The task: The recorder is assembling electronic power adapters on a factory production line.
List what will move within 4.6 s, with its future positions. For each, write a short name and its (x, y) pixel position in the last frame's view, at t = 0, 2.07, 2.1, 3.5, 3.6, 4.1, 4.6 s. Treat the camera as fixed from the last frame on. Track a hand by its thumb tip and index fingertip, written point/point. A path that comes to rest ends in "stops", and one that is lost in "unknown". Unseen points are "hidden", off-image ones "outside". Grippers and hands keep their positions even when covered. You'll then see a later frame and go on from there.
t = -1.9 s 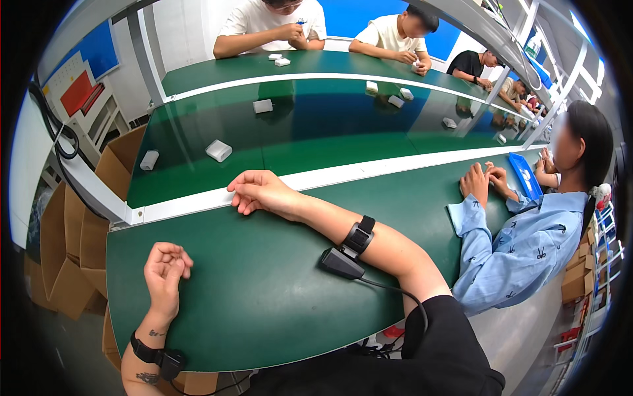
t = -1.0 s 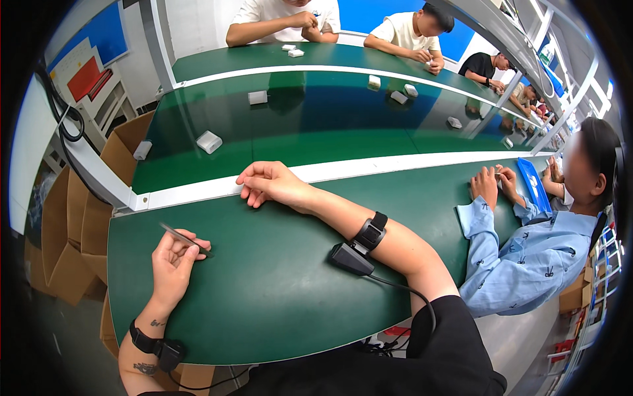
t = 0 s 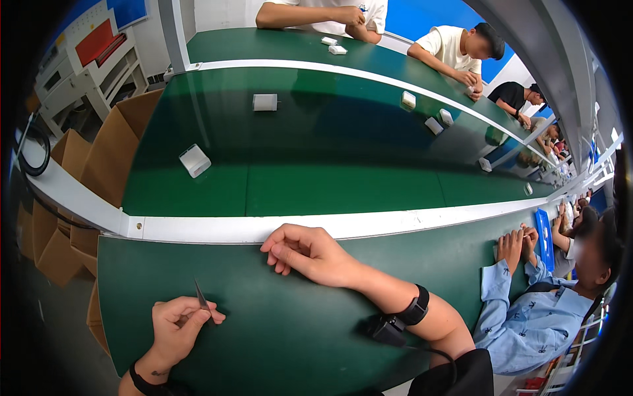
metal tweezers: (203, 300) (218, 276) stops
white power adapter: (408, 100) (419, 64) (422, 63) (317, 134) (296, 109) (226, 77) (226, 77)
white power adapter: (433, 126) (420, 198) (423, 192) (356, 139) (368, 138) (389, 165) (324, 141)
left hand: (206, 308)/(212, 305) (220, 298)/(217, 291) stops
right hand: (274, 248)/(266, 252) (554, 196)/(499, 55) (556, 183)/(504, 52) (335, 158)/(331, 123) (335, 149)/(350, 109) (423, 125)/(374, 107) (336, 125)/(332, 125)

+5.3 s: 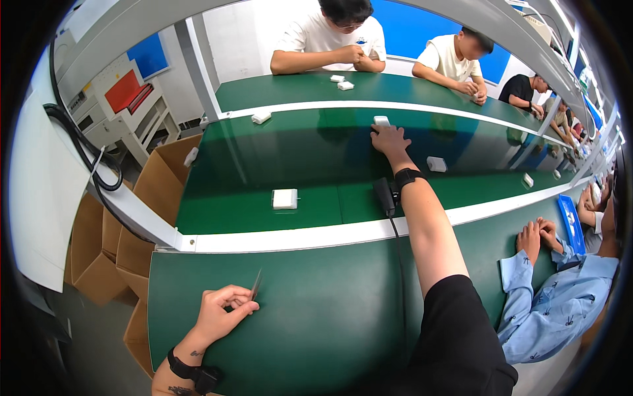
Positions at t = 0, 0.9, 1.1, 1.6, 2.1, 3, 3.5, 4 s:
metal tweezers: (255, 287) (253, 285) (262, 282) stops
white power adapter: (381, 123) hidden hidden (295, 176) (276, 223) (312, 206) (310, 200) (306, 201)
white power adapter: (436, 163) (375, 126) (375, 128) (247, 206) (194, 297) (265, 212) (275, 192) (284, 193)
right hand: (369, 135)/(374, 126) (358, 133)/(380, 119) (366, 135)/(382, 121) (306, 145)/(266, 149) (314, 166)/(242, 169) (340, 152)/(286, 163) (342, 150)/(274, 156) (313, 157)/(317, 156)

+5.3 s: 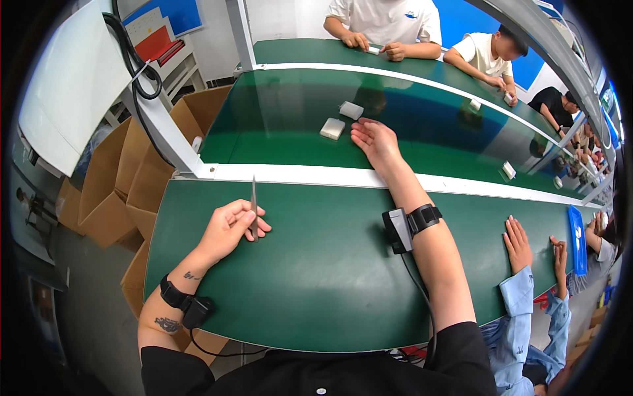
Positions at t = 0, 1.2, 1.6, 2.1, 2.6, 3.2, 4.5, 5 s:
metal tweezers: (254, 208) (265, 219) (261, 215) (256, 218) (255, 217) (261, 213) hidden (281, 209)
white power adapter: (508, 170) (508, 170) (508, 170) (508, 170) (489, 162) (441, 119) (418, 116) (421, 122)
left hand: (254, 211)/(260, 216) (256, 223)/(257, 231) (257, 218)/(258, 228) (256, 224)/(254, 230) (256, 228)/(252, 232) (258, 229)/(256, 230) (263, 233)/(261, 235) (273, 229)/(273, 229)

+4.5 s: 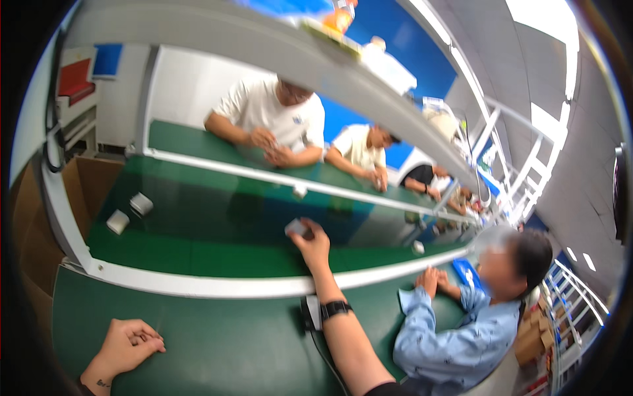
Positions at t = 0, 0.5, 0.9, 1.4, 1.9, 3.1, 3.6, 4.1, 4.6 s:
metal tweezers: hidden (170, 318) (169, 324) (167, 319) (166, 323) (166, 321) (132, 300) (141, 296) (116, 272)
white power adapter: (296, 229) (297, 232) (302, 223) (322, 228) (270, 236) (207, 229) stops
left hand: (158, 342)/(156, 343) (167, 338)/(165, 337) (166, 343)/(165, 342) (163, 340)/(161, 338) (165, 344)/(161, 342) (160, 336)/(162, 341) (137, 314)/(134, 310) (152, 323)/(149, 315) (123, 292)/(116, 296)
right hand: (289, 234)/(303, 220) (294, 238)/(307, 222) (308, 224)/(303, 222) (349, 225)/(320, 215) (278, 241)/(287, 219) (263, 240)/(271, 224) (258, 245)/(257, 238) (259, 242)/(258, 239) (261, 235)/(262, 234)

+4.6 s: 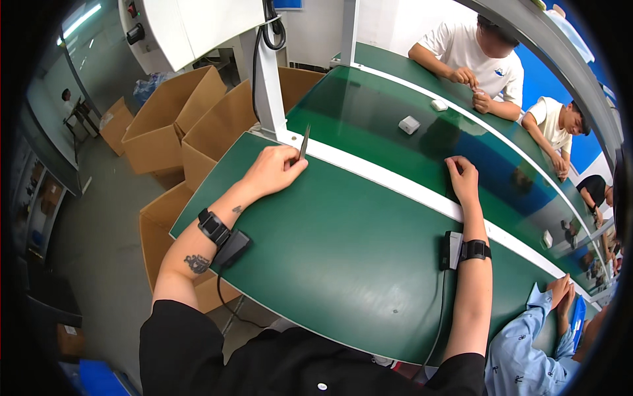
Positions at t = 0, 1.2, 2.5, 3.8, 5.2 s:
metal tweezers: (304, 146) (286, 142) (278, 147) (284, 144) (285, 140)
left hand: (303, 163)/(294, 165) (275, 150)/(276, 144) (262, 158)/(263, 152) (273, 155)/(277, 145) (271, 151)/(283, 137)

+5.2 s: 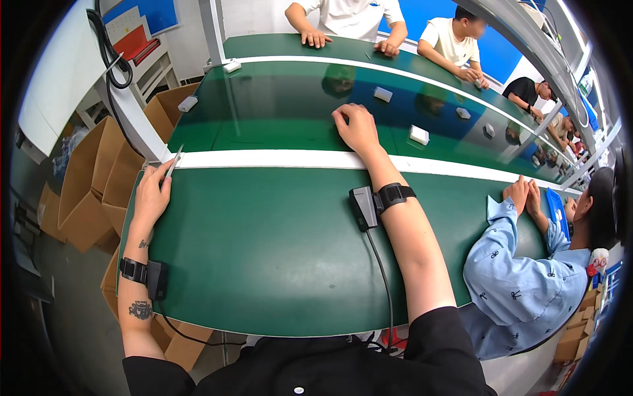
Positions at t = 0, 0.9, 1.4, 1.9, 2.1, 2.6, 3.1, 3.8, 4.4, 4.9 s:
white power adapter: (419, 135) (389, 107) (367, 103) (358, 103) (356, 106) (354, 111) (338, 111) (329, 116) stops
left hand: (166, 178)/(171, 160) (167, 182)/(172, 163) (168, 181)/(174, 162) (168, 182)/(173, 163) (168, 181)/(173, 163) (169, 181)/(173, 164) (167, 183)/(173, 168) (177, 168)/(174, 163) stops
right hand: (336, 115)/(337, 116) (399, 104)/(396, 90) (391, 102)/(370, 80) (383, 89)/(372, 93) (380, 89)/(369, 95) (373, 92)/(363, 101) (364, 92)/(357, 101) (359, 94)/(353, 101) (353, 93)/(347, 102) unknown

